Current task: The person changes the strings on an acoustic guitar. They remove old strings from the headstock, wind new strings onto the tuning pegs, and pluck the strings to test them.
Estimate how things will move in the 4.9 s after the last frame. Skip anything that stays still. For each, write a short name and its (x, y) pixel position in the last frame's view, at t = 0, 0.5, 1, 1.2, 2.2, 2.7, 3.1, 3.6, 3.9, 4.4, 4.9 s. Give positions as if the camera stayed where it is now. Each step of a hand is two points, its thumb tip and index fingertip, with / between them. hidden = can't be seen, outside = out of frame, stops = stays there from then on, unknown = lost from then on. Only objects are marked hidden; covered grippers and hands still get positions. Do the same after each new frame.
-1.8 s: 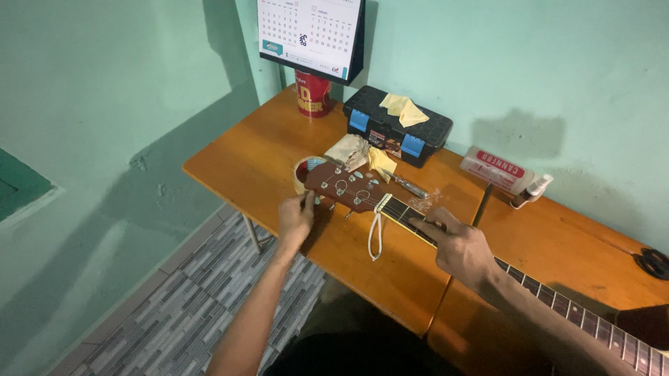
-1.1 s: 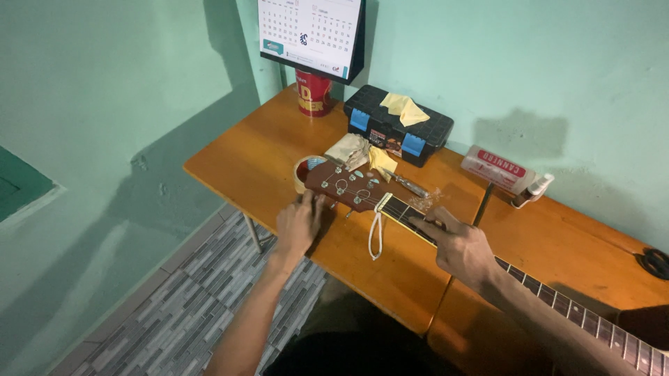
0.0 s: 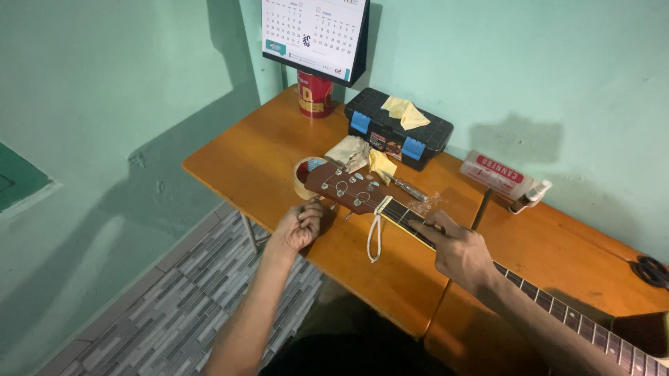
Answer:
left hand: (314, 204)/(309, 203) (324, 202)/(317, 210) (312, 197)/(320, 213) (312, 195)/(322, 205) (311, 193)/(318, 204) (320, 193)/(318, 206) (323, 199)/(315, 212) (313, 203)/(310, 203) (316, 198)/(317, 210) stops
right hand: (440, 240)/(412, 226) (443, 241)/(411, 225) (450, 239)/(416, 226) (449, 240)/(416, 229) (447, 242)/(417, 229) (437, 248)/(416, 235) (430, 254)/(434, 253) (440, 252)/(423, 235) (436, 252)/(435, 254) (445, 249)/(418, 230) (442, 250)/(424, 239)

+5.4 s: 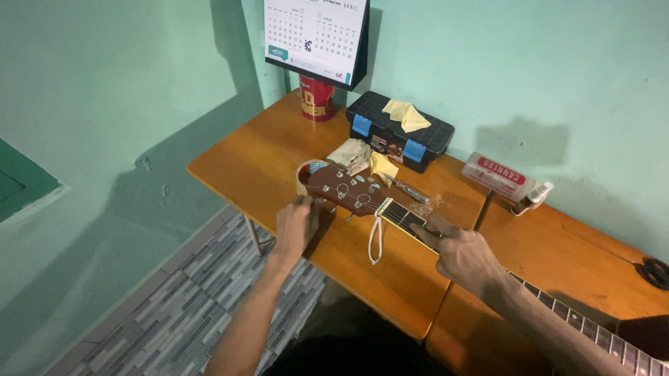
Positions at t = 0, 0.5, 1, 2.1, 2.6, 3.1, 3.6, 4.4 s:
left hand: (315, 211)/(316, 209) (315, 206)/(317, 205) (324, 205)/(315, 210) (315, 206)/(315, 206) (325, 203)/(323, 208) (321, 203)/(321, 211) (315, 198)/(325, 209) (321, 203)/(320, 203)
right hand: (432, 250)/(440, 256) (446, 250)/(419, 233) (446, 251)/(422, 237) (445, 248)/(414, 231) (437, 252)/(437, 254) (438, 251)/(439, 250) (437, 249)/(438, 246) (376, 219)/(369, 189)

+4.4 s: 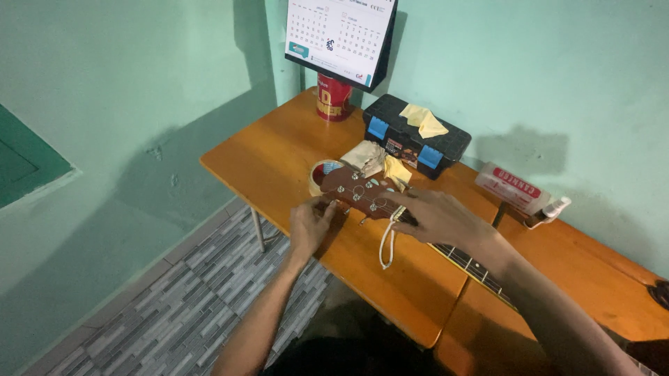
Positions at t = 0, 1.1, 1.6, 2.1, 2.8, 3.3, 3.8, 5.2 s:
right hand: (392, 225)/(386, 194) (385, 226)/(397, 212) (377, 228)/(405, 217) (383, 230)/(382, 206) (374, 226)/(393, 210) (388, 220)/(364, 191) (379, 227)/(393, 213) (385, 222)/(366, 193)

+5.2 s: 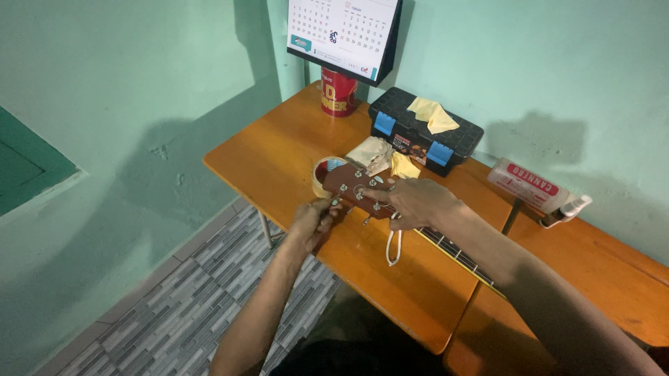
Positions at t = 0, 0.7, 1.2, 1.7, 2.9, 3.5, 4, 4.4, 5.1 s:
left hand: (329, 199)/(334, 205) (331, 198)/(339, 208) (341, 206)/(334, 202) (333, 205)/(333, 208) (327, 207)/(330, 207) (341, 205)/(331, 210) (328, 201)/(336, 210) (330, 199)/(340, 211) (335, 200)/(336, 218)
right hand: (390, 223)/(370, 192) (380, 224)/(358, 180) (378, 224)/(358, 186) (378, 222)/(361, 187) (379, 225)/(364, 190) (376, 218)/(362, 187) (373, 211)/(360, 192) (420, 226)/(386, 201) (411, 217)/(384, 196)

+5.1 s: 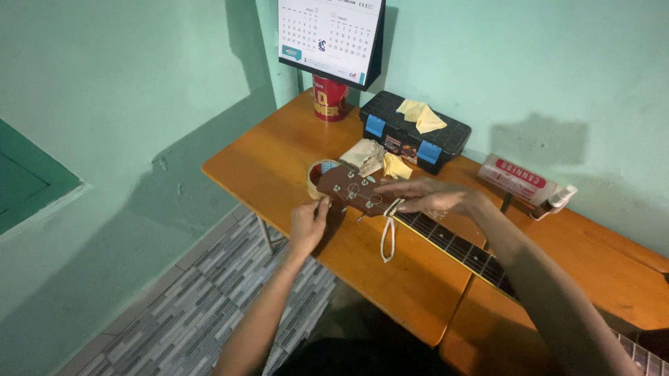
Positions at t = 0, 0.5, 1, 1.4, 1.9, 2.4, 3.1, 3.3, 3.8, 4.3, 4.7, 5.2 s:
acoustic guitar: (414, 220) (414, 219) (412, 219) (412, 218) (411, 218) (411, 220) (408, 219) (404, 217) stops
thin metal guitar string: (353, 190) (353, 189) (350, 189) (349, 189) (350, 190) (349, 191) (347, 190) (343, 191) (333, 184) (330, 182) (330, 191) (333, 189)
left hand: (328, 200)/(330, 217) (321, 202)/(334, 209) (324, 201)/(333, 213) (321, 202)/(333, 208) (324, 199)/(331, 207) (322, 199)/(333, 208) (317, 197)/(315, 214) (317, 195)/(314, 211) (321, 179)/(321, 178) (329, 189)/(329, 183) (329, 190)/(326, 187) (328, 195)/(331, 189)
right hand: (399, 211)/(374, 193) (383, 212)/(368, 189) (383, 210)/(369, 189) (385, 206)/(371, 188) (416, 222)/(399, 200) (417, 235)/(399, 204) (373, 208)/(371, 196) (345, 195)/(347, 187) (333, 178)/(327, 175) (329, 180)/(330, 175) (331, 197)/(337, 190) (337, 199)/(341, 195)

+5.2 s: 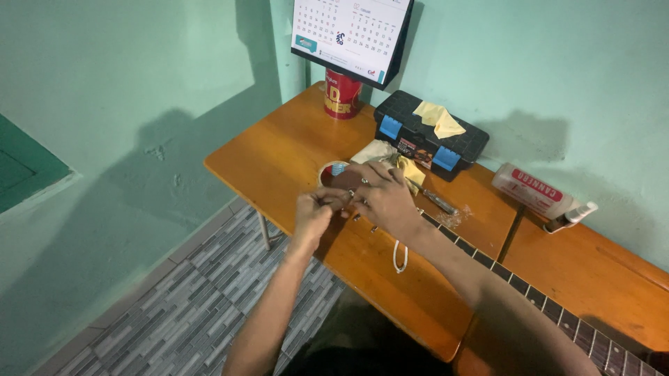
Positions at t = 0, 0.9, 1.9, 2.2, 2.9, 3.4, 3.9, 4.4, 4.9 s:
right hand: (355, 205)/(360, 201) (354, 191)/(354, 184) (356, 191)/(346, 188) (353, 189)/(345, 179) (355, 189)/(349, 183) (352, 186)/(347, 183) (358, 182)/(356, 180) (358, 191)/(352, 184) (356, 191)/(356, 180)

